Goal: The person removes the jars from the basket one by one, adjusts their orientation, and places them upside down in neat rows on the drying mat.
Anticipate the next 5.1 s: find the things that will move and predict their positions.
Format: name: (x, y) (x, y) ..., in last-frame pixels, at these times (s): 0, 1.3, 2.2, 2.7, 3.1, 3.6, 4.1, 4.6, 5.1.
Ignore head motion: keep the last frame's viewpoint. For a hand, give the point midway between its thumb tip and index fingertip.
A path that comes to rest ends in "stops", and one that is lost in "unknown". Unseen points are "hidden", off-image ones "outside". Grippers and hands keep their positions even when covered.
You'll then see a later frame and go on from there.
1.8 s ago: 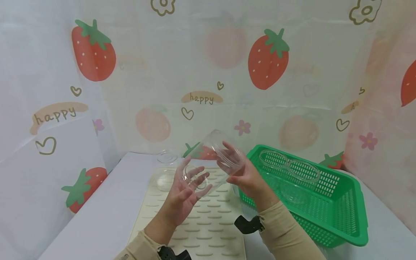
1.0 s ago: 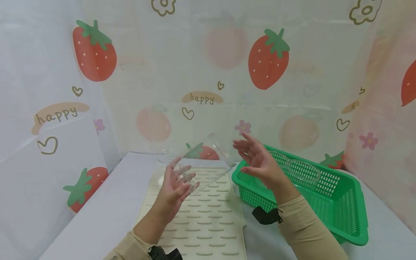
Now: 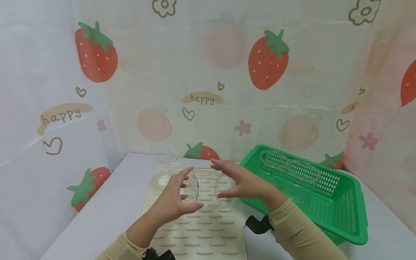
clear plastic jar: (209, 187) (208, 189) (209, 173) (203, 169) (204, 167) (207, 167) stops
left hand: (197, 181) (195, 181) (183, 175) (178, 173) (174, 173) unknown
right hand: (211, 175) (209, 187) (212, 166) (206, 163) (206, 159) (211, 159) (210, 163) (211, 163) (211, 158)

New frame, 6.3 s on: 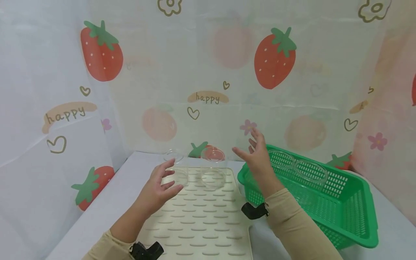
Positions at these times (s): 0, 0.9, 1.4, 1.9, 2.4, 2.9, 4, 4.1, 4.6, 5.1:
left hand: (179, 169) (200, 161) (218, 162) (222, 165) (222, 168) (223, 171) (222, 173) stops
right hand: (238, 136) (284, 137) (307, 145) (313, 156) (310, 164) (308, 171) (304, 166) (303, 166) (301, 166) (301, 163)

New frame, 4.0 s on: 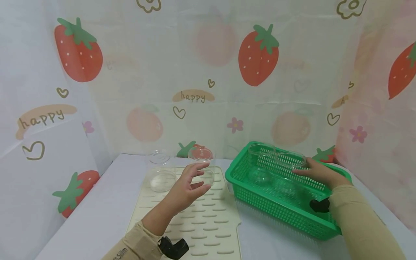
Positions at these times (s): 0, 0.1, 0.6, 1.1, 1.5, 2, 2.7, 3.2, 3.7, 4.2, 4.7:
clear plastic jar: (289, 175) (289, 174) (289, 174) (290, 174) (293, 175) (296, 174) (288, 156) (257, 150) (229, 157) (209, 167) (207, 167)
right hand: (289, 162) (288, 161) (286, 161) (286, 158) (288, 158) (291, 157) (283, 145) (256, 143) (231, 148) (214, 157) (211, 159)

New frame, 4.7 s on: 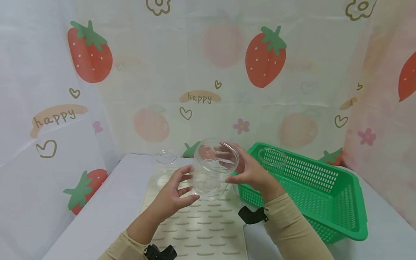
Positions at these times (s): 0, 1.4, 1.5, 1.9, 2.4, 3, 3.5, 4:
clear plastic jar: (214, 168) (207, 166) (207, 166) (206, 167) (205, 168) (206, 173) (209, 178) (208, 178)
left hand: (194, 177) (189, 171) (188, 170) (186, 169) (187, 170) (191, 174) stops
right hand: (218, 159) (217, 156) (217, 156) (220, 155) (228, 150) (231, 144) (215, 157) (211, 165)

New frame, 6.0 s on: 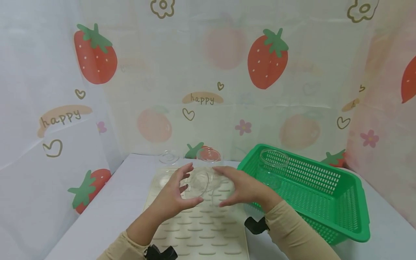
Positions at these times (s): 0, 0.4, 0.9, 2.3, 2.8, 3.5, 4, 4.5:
clear plastic jar: (209, 186) (205, 179) (190, 176) (166, 189) (163, 201) stops
left hand: (197, 177) (189, 174) (175, 169) (155, 162) (155, 162) (156, 163) (156, 163) (160, 162)
right hand: (213, 182) (211, 177) (196, 173) (169, 182) (168, 191) (170, 193) (175, 187) (186, 172)

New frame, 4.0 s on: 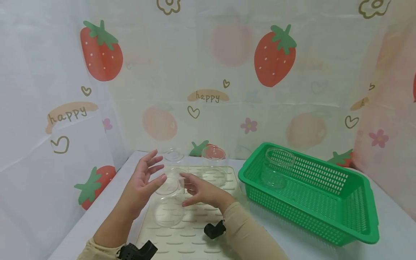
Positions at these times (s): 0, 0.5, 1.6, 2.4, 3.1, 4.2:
left hand: (163, 161) (166, 160) (207, 160) (230, 167) (234, 172) (231, 172)
right hand: (180, 184) (191, 170) (248, 136) (279, 137) (280, 147) (278, 156)

